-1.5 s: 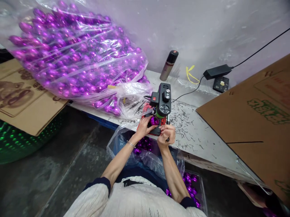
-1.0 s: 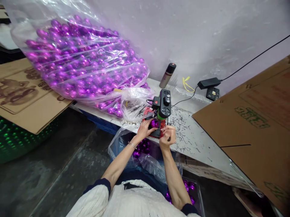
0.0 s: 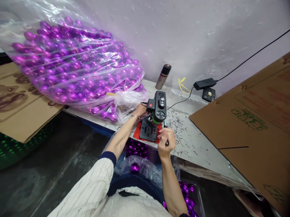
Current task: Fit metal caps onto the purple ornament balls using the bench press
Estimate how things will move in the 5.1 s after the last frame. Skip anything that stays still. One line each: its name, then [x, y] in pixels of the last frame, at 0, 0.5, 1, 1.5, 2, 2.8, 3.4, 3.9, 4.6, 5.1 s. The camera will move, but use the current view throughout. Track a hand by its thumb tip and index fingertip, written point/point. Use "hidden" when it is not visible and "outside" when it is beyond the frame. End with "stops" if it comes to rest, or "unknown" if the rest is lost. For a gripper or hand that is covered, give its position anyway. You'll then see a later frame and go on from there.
purple ornament ball: hidden [136, 125] [147, 127] [150, 127] [151, 128] [151, 127] hidden hidden hidden hidden
purple ornament ball: hidden hidden hidden hidden hidden hidden hidden hidden [135, 120] [144, 127]
left hand: [149, 108]/[148, 108] [133, 119]/[139, 121] [151, 132]/[145, 122] [153, 132]/[149, 122] [153, 133]/[150, 122] [153, 132]/[150, 122] [141, 117]/[142, 113] [143, 105]/[145, 106] [133, 118]/[136, 116] [148, 131]/[141, 123]

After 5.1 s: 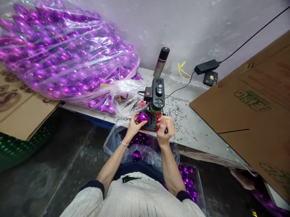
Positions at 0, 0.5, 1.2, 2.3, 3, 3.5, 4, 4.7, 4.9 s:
purple ornament ball: [143, 118] [149, 118] [150, 118] [147, 129] hidden hidden hidden hidden hidden
purple ornament ball: hidden hidden hidden hidden hidden [134, 111] [147, 117] [150, 118] [150, 119]
left hand: [147, 121]/[140, 114] [152, 122]/[149, 113] [153, 123]/[149, 113] [149, 135]/[147, 125] [130, 95]/[129, 97] [130, 107]/[135, 109] [150, 122]/[146, 112] [152, 123]/[148, 113] [153, 123]/[148, 113]
right hand: [163, 121]/[157, 126] [163, 121]/[157, 125] [160, 126]/[155, 128] [166, 119]/[160, 125] [162, 123]/[156, 128] [163, 121]/[157, 126] [161, 122]/[156, 126] [161, 125]/[156, 128] [160, 126]/[156, 128]

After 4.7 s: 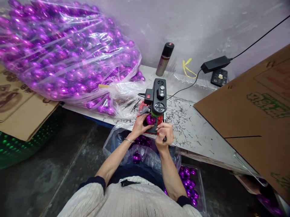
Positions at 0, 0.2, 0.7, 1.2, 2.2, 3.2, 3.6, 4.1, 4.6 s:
purple ornament ball: [151, 120] [151, 120] [151, 119] [148, 130] hidden hidden hidden hidden hidden
black bench press lever: [164, 137] [163, 137] [162, 136] [171, 134] [166, 136] [172, 133] [171, 134] [168, 136] [164, 137]
left hand: [153, 125]/[149, 114] [154, 125]/[150, 114] [153, 125]/[150, 114] [150, 136]/[147, 123] [129, 97]/[129, 97] [151, 122]/[145, 114] [153, 124]/[149, 114] stops
right hand: [162, 130]/[157, 132] [160, 131]/[156, 133] [161, 132]/[156, 134] [169, 122]/[161, 129] [164, 127]/[157, 132] [168, 121]/[162, 128] [167, 123]/[161, 129] [164, 127]/[159, 131] [161, 131]/[156, 132]

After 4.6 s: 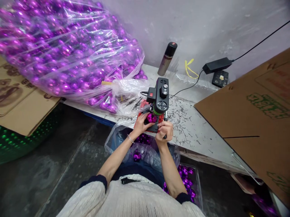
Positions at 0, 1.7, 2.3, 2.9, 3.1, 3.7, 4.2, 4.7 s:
purple ornament ball: hidden hidden [138, 115] [145, 118] [148, 117] [152, 118] stops
black bench press lever: [165, 135] [168, 134] [171, 133] [170, 133] [170, 133] [169, 134] [165, 135] [165, 135]
left hand: [154, 123]/[151, 113] [125, 98]/[125, 97] [139, 115]/[138, 110] [150, 124]/[143, 112] [151, 123]/[148, 113] [155, 123]/[151, 113] stops
right hand: [163, 129]/[158, 130] [166, 125]/[159, 129] [168, 123]/[161, 128] [167, 123]/[160, 128] [166, 124]/[160, 127] [165, 125]/[160, 128] [163, 129]/[158, 131] [163, 129]/[158, 131]

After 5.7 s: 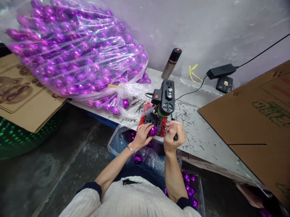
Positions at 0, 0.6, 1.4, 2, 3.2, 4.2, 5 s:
purple ornament ball: [126, 104] [131, 109] [138, 115] [152, 120] [156, 121] stops
black bench press lever: [175, 136] [171, 138] [172, 138] [177, 135] [176, 137] [169, 139] [167, 137]
left hand: [155, 138]/[154, 126] [127, 105]/[129, 102] [138, 111]/[140, 111] [156, 126]/[151, 115] [158, 127]/[154, 116] stops
right hand: [174, 126]/[166, 131] [169, 128]/[162, 133] [171, 128]/[164, 133] [173, 125]/[166, 129] [172, 127]/[166, 132] [167, 133]/[162, 134] [168, 131]/[162, 133]

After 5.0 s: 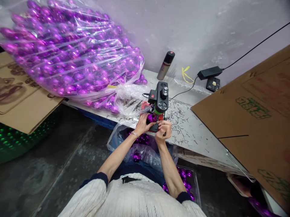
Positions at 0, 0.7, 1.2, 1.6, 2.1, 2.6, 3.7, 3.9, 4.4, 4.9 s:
purple ornament ball: hidden hidden [126, 97] [136, 112] [146, 117] [151, 118] [152, 119] [152, 119] [152, 120] [150, 125]
black bench press lever: [164, 133] [169, 131] [169, 132] [171, 131] [173, 129] [173, 129] [166, 133] [166, 133] [165, 133] [174, 127]
left hand: [155, 123]/[151, 115] [135, 105]/[136, 101] [128, 99]/[127, 94] [134, 109]/[136, 107] [150, 119]/[146, 115] [154, 123]/[149, 113] [155, 124]/[152, 115] [154, 124]/[152, 115] [154, 124]/[151, 115] [151, 131]/[150, 120]
right hand: [164, 127]/[159, 129] [167, 122]/[161, 127] [166, 123]/[160, 127] [169, 121]/[162, 126] [169, 119]/[164, 126] [169, 120]/[163, 126] [164, 127]/[158, 129] [163, 127]/[159, 129] [163, 129]/[159, 130] [171, 118]/[165, 125]

